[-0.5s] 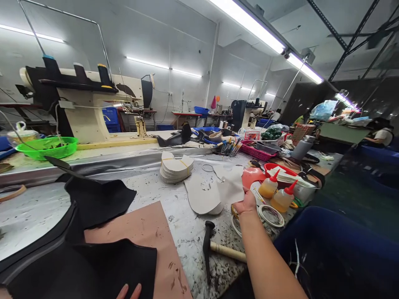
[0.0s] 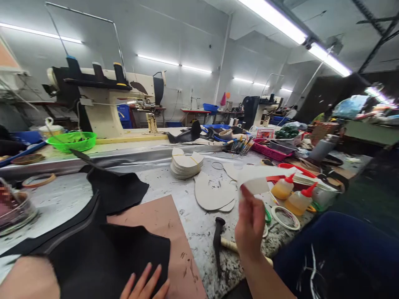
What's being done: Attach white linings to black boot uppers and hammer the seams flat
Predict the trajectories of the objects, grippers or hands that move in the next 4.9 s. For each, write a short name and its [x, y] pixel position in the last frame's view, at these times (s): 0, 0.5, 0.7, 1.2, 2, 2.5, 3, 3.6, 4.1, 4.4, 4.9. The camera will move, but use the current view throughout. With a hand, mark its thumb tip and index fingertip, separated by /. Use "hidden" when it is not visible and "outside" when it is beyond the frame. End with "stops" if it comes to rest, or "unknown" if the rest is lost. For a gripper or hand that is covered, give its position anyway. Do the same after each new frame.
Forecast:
white U-shaped lining: [257, 179] outside outside outside outside outside outside outside outside stops
right hand: [242, 206]/[243, 202] outside/[120, 284] outside outside outside outside [153, 268]/[149, 264] [162, 250]/[155, 245] [158, 258]/[148, 246] [149, 287]/[150, 253] [140, 276]/[140, 250]

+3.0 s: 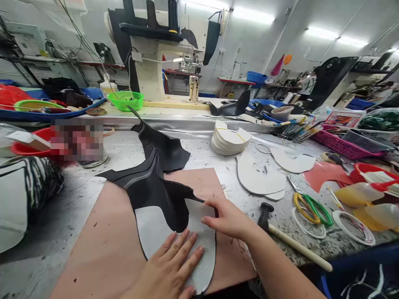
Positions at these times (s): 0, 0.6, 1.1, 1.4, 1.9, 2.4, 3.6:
white U-shaped lining: [181, 245] [180, 239] [181, 258] stops
left hand: [191, 288]/[207, 251] [211, 252]/[201, 221] [201, 226]/[196, 205] [201, 239]/[197, 210] [170, 253]/[161, 211] [170, 257]/[176, 228] outside
right hand: [204, 221]/[199, 216] [207, 208]/[200, 203] [205, 214]/[195, 202] [197, 233]/[195, 207] [190, 222]/[188, 203] outside outside

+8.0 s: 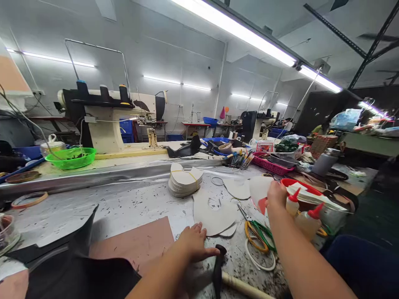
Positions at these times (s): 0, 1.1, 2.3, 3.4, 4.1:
left hand: [221, 250]/[209, 229] outside outside outside unknown

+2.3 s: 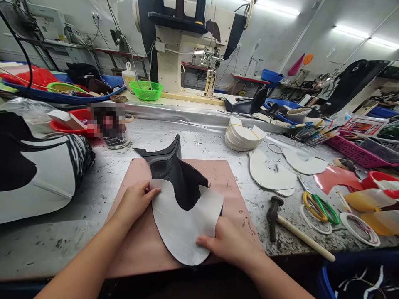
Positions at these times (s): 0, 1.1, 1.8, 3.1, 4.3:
white U-shaped lining: [186, 228] [189, 229] [191, 216] [192, 225] [192, 225]
left hand: [161, 187]/[153, 196] [173, 213]/[173, 195] [201, 290]/[209, 237] [203, 211]/[206, 194] [173, 229]/[175, 198]
right hand: [198, 241]/[199, 231] [200, 242]/[196, 228] [211, 211]/[219, 208] [203, 218]/[204, 195] [203, 266]/[192, 264]

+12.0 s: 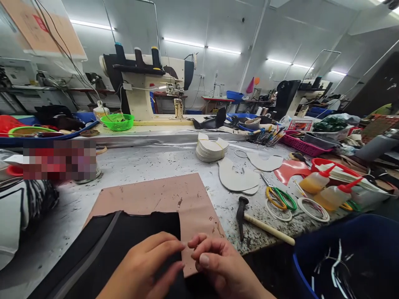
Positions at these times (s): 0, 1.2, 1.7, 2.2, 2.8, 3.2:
wooden-handled hammer: [256, 223] [256, 223] [249, 218] [221, 219] [212, 209] [215, 203]
black boot upper: [118, 253] [172, 275] [188, 267] [192, 253] [194, 243] [195, 241]
left hand: [178, 261]/[188, 254] outside/[161, 271] [180, 252]/[192, 244] [189, 229]/[193, 227] [190, 226]/[193, 233] [189, 225]/[192, 234]
right hand: [202, 261]/[198, 257] [232, 279]/[224, 288] [255, 223]/[244, 212] [220, 223]/[218, 227] [217, 212]/[214, 216] [213, 211]/[211, 215]

